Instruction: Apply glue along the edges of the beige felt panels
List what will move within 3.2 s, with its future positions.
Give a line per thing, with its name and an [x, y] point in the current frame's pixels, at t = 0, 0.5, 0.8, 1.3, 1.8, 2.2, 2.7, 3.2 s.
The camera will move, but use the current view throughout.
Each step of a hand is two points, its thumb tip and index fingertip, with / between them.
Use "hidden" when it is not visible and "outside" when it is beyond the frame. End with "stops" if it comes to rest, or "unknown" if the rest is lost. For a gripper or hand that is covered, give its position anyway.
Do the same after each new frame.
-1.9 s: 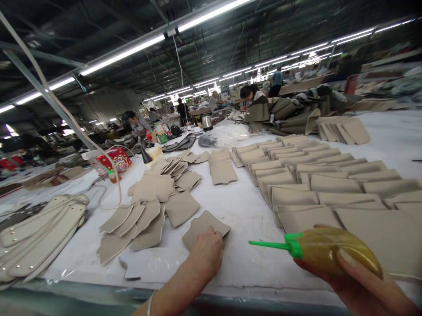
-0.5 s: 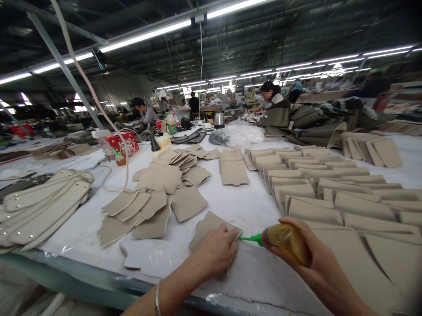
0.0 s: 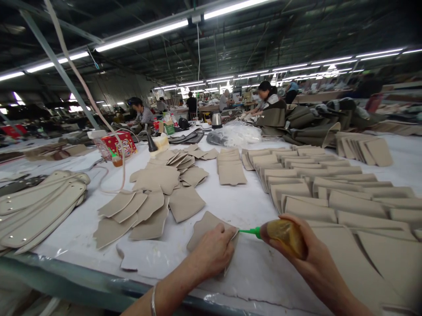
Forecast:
glue bottle with green nozzle: [282, 237] [282, 245] [283, 252] [284, 259] [283, 265] [286, 260] [283, 272] [283, 266]
right hand: [274, 240]/[280, 221] [276, 245]/[279, 226] [276, 253]/[278, 232] [276, 265]/[277, 241] [278, 267]/[278, 242] [279, 261]/[283, 239] [280, 271]/[280, 246] [279, 267]/[280, 243]

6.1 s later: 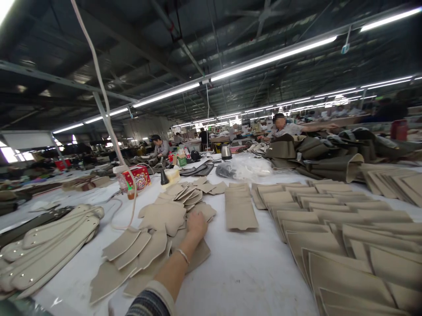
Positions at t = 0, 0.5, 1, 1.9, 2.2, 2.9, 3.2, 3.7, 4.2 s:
beige felt panel: [202, 213] [197, 215] outside [225, 307] [223, 301] [219, 297] [219, 298] [219, 299] [219, 302]
left hand: [209, 223]/[207, 216] [192, 214]/[200, 212] outside outside/[247, 299] [237, 307]/[245, 290] [238, 311]/[247, 302] [241, 314]/[247, 301] [243, 315]/[248, 299] [239, 312]/[248, 294]

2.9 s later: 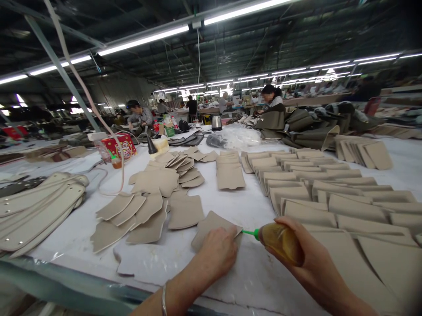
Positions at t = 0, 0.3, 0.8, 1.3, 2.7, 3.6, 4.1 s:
glue bottle with green nozzle: [280, 241] [282, 239] [285, 243] [286, 244] [285, 264] [287, 238] [288, 244]
right hand: [271, 243]/[276, 222] [273, 242]/[278, 221] [278, 241]/[281, 223] [279, 248]/[283, 230] [281, 267]/[282, 243] [279, 241]/[285, 223] [281, 244]/[285, 226]

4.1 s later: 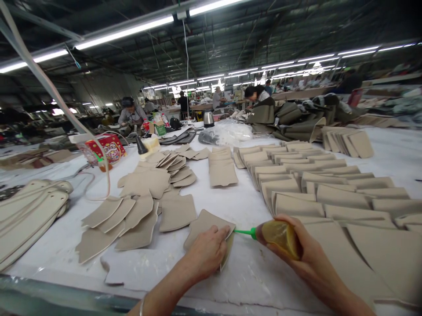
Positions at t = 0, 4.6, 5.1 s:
beige felt panel: [210, 236] [233, 179] [233, 179]
beige felt panel: [178, 212] [194, 240] [193, 237]
left hand: [224, 240]/[232, 230] [208, 258]/[209, 246] [199, 262]/[204, 253]

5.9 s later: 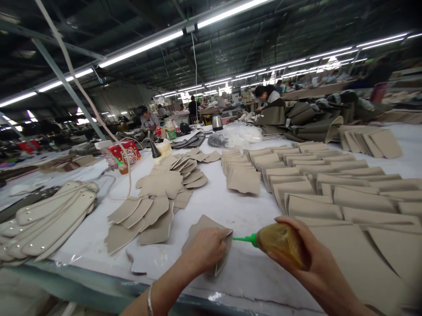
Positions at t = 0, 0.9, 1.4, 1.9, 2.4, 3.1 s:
glue bottle with green nozzle: [282, 243] [270, 235] [270, 240] [272, 250] [270, 258] [266, 270]
left hand: [223, 241]/[234, 241] [222, 243]/[229, 242] [222, 243]/[231, 240] [222, 243]/[232, 237] [223, 242]/[232, 233] [224, 243]/[231, 231]
right hand: [272, 247]/[278, 223] [262, 238]/[267, 219] [262, 241]/[267, 222] [266, 245]/[270, 226] [263, 259]/[267, 238] [263, 266]/[265, 243]

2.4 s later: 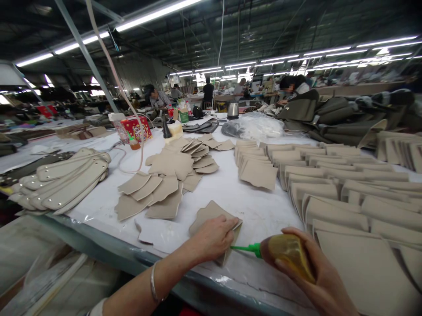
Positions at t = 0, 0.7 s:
glue bottle with green nozzle: [286, 255] [279, 265]

